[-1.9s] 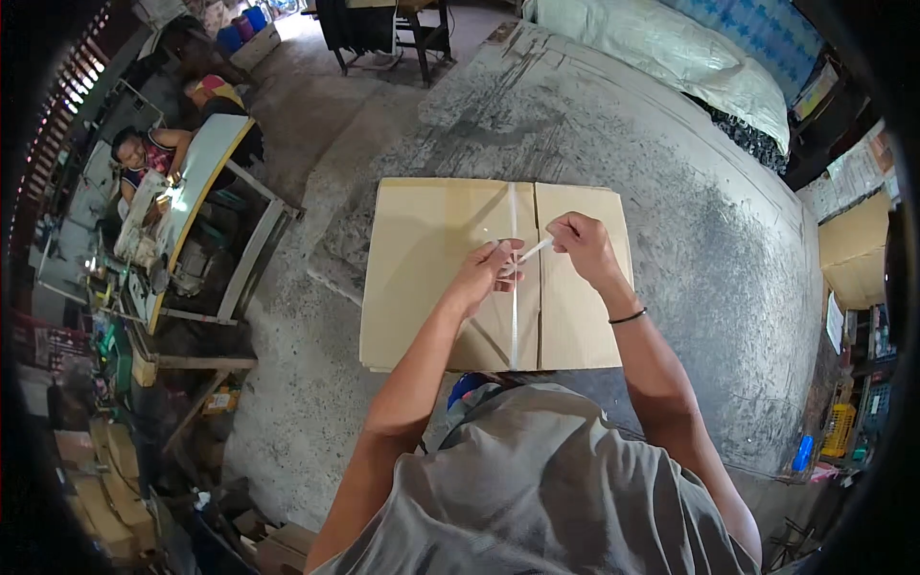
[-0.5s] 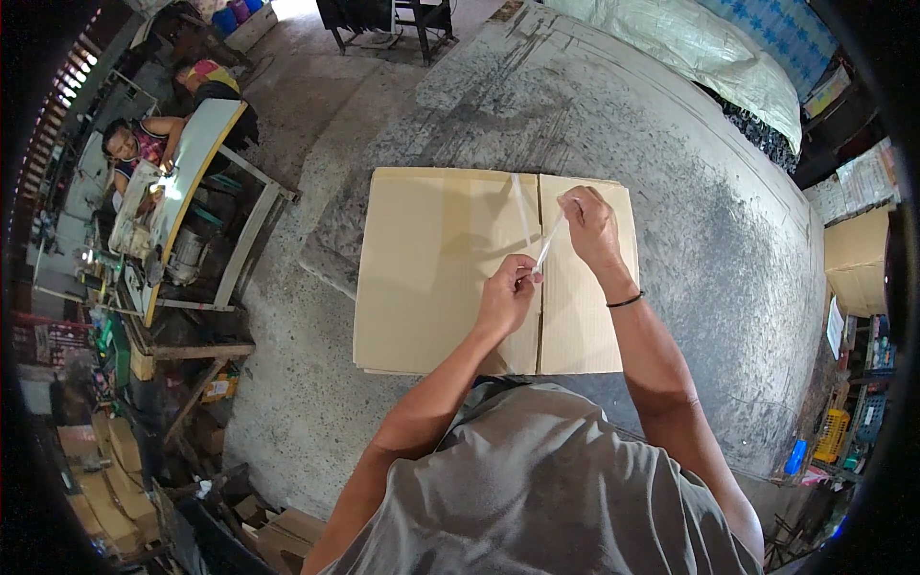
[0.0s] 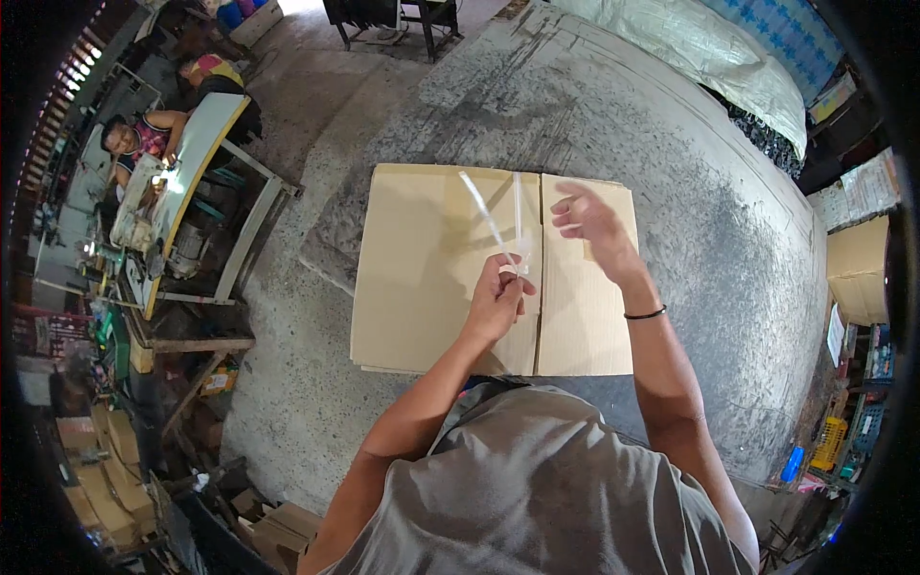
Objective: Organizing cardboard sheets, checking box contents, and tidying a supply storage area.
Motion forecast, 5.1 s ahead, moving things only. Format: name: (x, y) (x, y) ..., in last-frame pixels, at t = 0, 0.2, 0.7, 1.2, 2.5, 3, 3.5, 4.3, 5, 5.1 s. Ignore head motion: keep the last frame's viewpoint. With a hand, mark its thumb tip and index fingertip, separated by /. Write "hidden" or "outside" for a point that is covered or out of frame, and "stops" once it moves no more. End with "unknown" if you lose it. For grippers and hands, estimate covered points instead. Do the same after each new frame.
white plastic twine: (515, 262) (517, 271) (524, 286) (521, 262) (513, 280) (460, 299) (327, 357) outside outside outside
left hand: (520, 281)/(517, 260) (513, 286)/(493, 249) (508, 285)/(507, 275) (517, 281)/(516, 288) (518, 301)/(498, 261) (444, 311)/(446, 247) unknown
right hand: (569, 216)/(559, 195) (533, 273)/(524, 254) (541, 295)/(546, 292) (545, 283)/(541, 253) (599, 236)/(572, 225) (485, 395)/(476, 365) (493, 404)/(495, 401) outside outside outside

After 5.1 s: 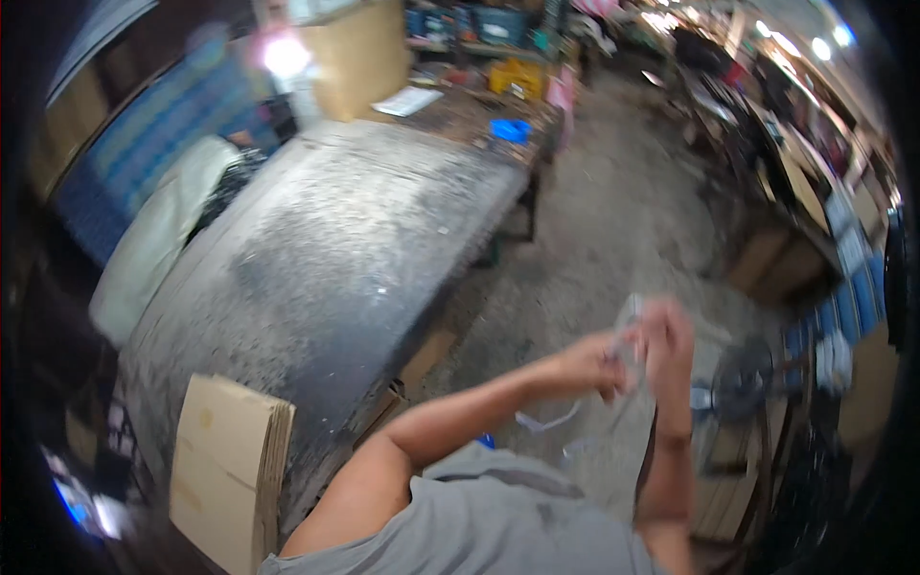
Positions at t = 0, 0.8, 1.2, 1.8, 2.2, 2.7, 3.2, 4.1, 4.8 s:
white plastic twine: (627, 338) (633, 111) (671, 127) (658, 112) (627, 88) (609, 63) (576, 23) hidden outside
left hand: (633, 378)/(643, 340) (638, 121)/(635, 135) (591, 149)/(586, 160) (582, 132)/(578, 142) (557, 112)/(557, 118) (544, 95)/(543, 98) (580, 29)/(572, 22) outside outside
right hand: (651, 310)/(641, 319) (678, 59)/(677, 69) (735, 102)/(737, 112) (729, 95)/(727, 101) (701, 65)/(702, 73) (662, 41)/(659, 44) (580, 19)/(577, 20) outside outside

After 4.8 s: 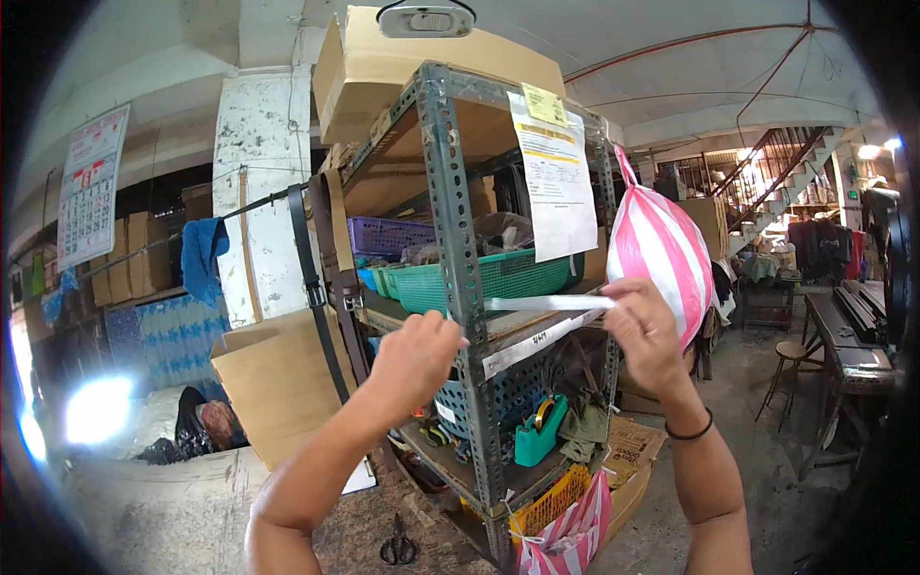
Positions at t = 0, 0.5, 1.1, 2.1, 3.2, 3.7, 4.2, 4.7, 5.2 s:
white plastic twine: (532, 303) (476, 311) (462, 334) (435, 301) (483, 315) (467, 324) (423, 340) (417, 321) (417, 321)
left hand: (462, 345)/(448, 342) (478, 360)/(476, 352) (469, 387)/(465, 373) (468, 331)/(467, 323) (474, 328)/(468, 334) (442, 333)/(430, 332) (365, 436)/(355, 419) outside outside
right hand: (609, 317)/(613, 314) (400, 378)/(393, 359) (470, 340)/(456, 345) (487, 306)/(493, 308) (481, 347)/(488, 337) (508, 328)/(504, 325) (541, 381)/(546, 359) outside outside

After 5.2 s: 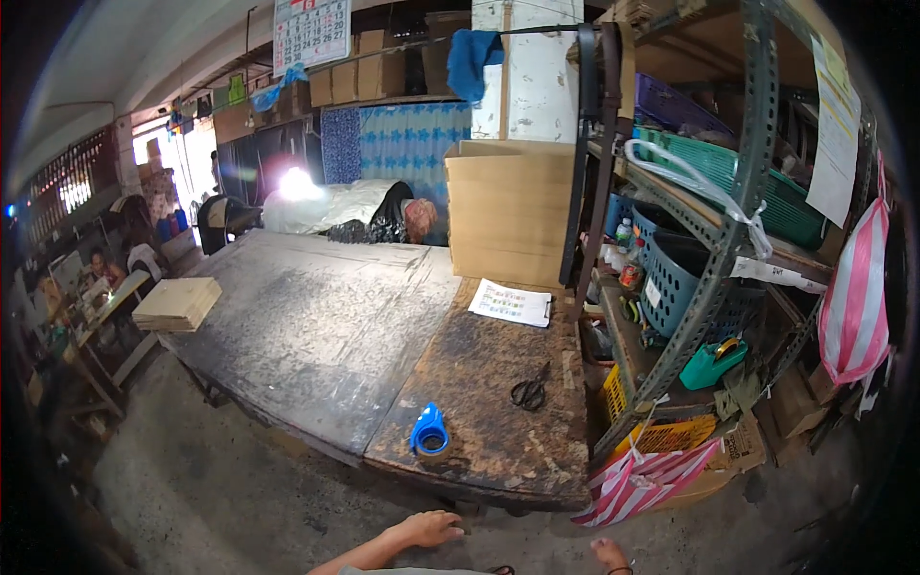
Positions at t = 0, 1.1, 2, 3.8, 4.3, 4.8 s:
left hand: (462, 534)/(459, 523) (282, 494)/(280, 497) (184, 419)/(185, 425) (139, 303)/(132, 309) (141, 295)/(143, 299) (152, 296)/(151, 301)
right hand: (598, 546)/(602, 546) (356, 514)/(379, 519) (237, 375)/(243, 377) (181, 318)/(192, 324) (172, 321)/(179, 320) (170, 330)/(177, 328)

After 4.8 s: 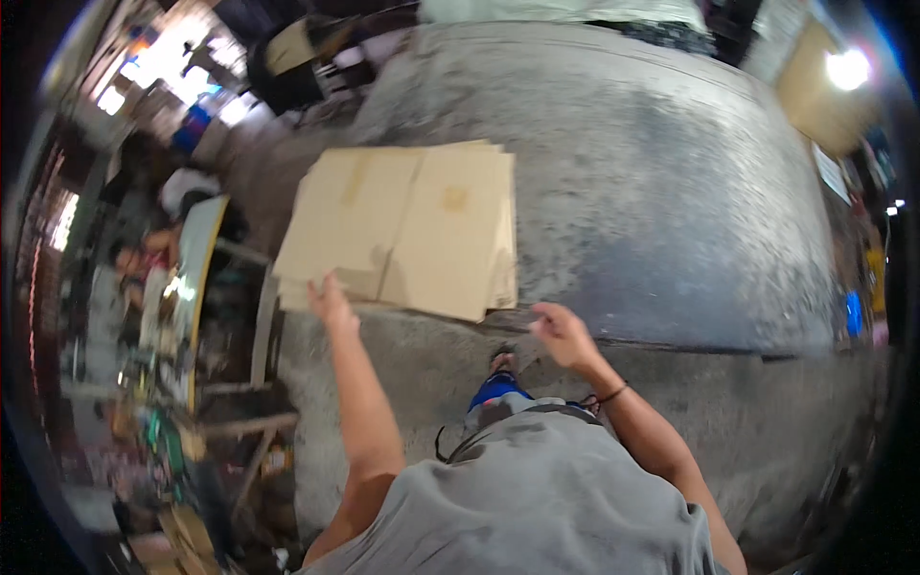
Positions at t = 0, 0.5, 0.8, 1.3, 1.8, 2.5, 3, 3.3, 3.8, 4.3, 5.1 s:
flattened cardboard box: (400, 227) (399, 227) (397, 224) (505, 196) (654, 213) (732, 159) (738, 139) (744, 156) (763, 164) (812, 158) (848, 204)
blue tape dispenser: (852, 312) (852, 312) (852, 312) (852, 312) (852, 312) (852, 312) (852, 312) (848, 293) (845, 272) (849, 265) (847, 263)
left hand: (327, 271)/(314, 280) (297, 278)/(312, 282) (304, 264)/(310, 266) (387, 224)/(394, 218) (610, 214)/(603, 201) (725, 176)/(726, 171) (752, 172)/(751, 165) (782, 205)/(775, 194) (807, 228)/(798, 214) (849, 226)/(844, 211) (872, 276)/(871, 263)
right hand: (534, 327)/(536, 308) (487, 321)/(465, 280) (495, 306)/(466, 272) (621, 330)/(606, 300) (694, 451)/(690, 456) (745, 434)/(743, 437) (830, 356)/(834, 352) (840, 314)/(847, 304) (839, 287)/(840, 286) (845, 286)/(846, 276) unknown

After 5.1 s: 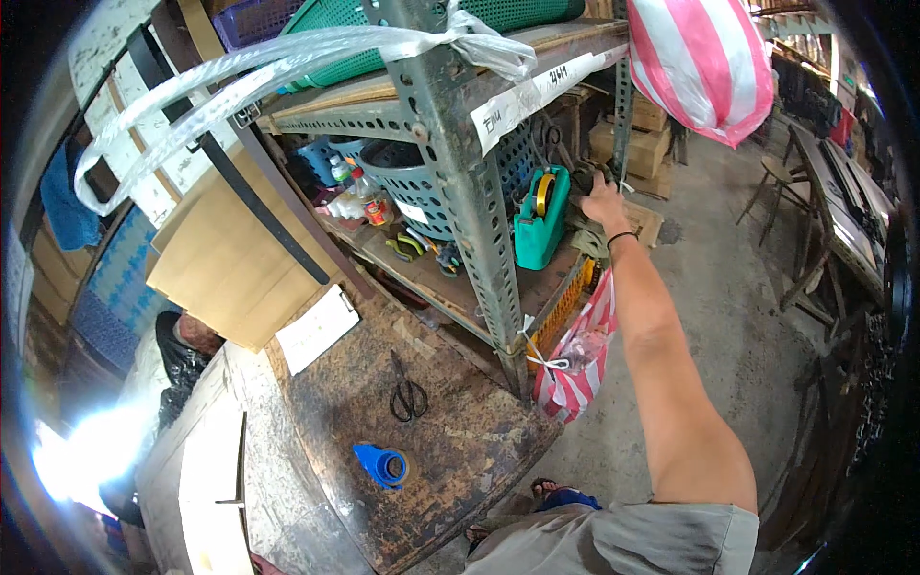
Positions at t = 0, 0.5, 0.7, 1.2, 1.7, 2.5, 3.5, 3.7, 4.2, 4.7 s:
flattened cardboard box: (211, 510) (210, 556) outside hidden hidden hidden hidden hidden hidden hidden
olive green cloth: (589, 230) (644, 241) (623, 373) (377, 521) (302, 519) (237, 543) outside outside outside outside
left hand: outside/(235, 567) outside outside unknown
right hand: (584, 197)/(599, 173) (674, 239)/(673, 229) (646, 363)/(659, 340) (421, 510)/(400, 488) (315, 518)/(301, 504) (267, 555)/(255, 553) outside outside outside outside

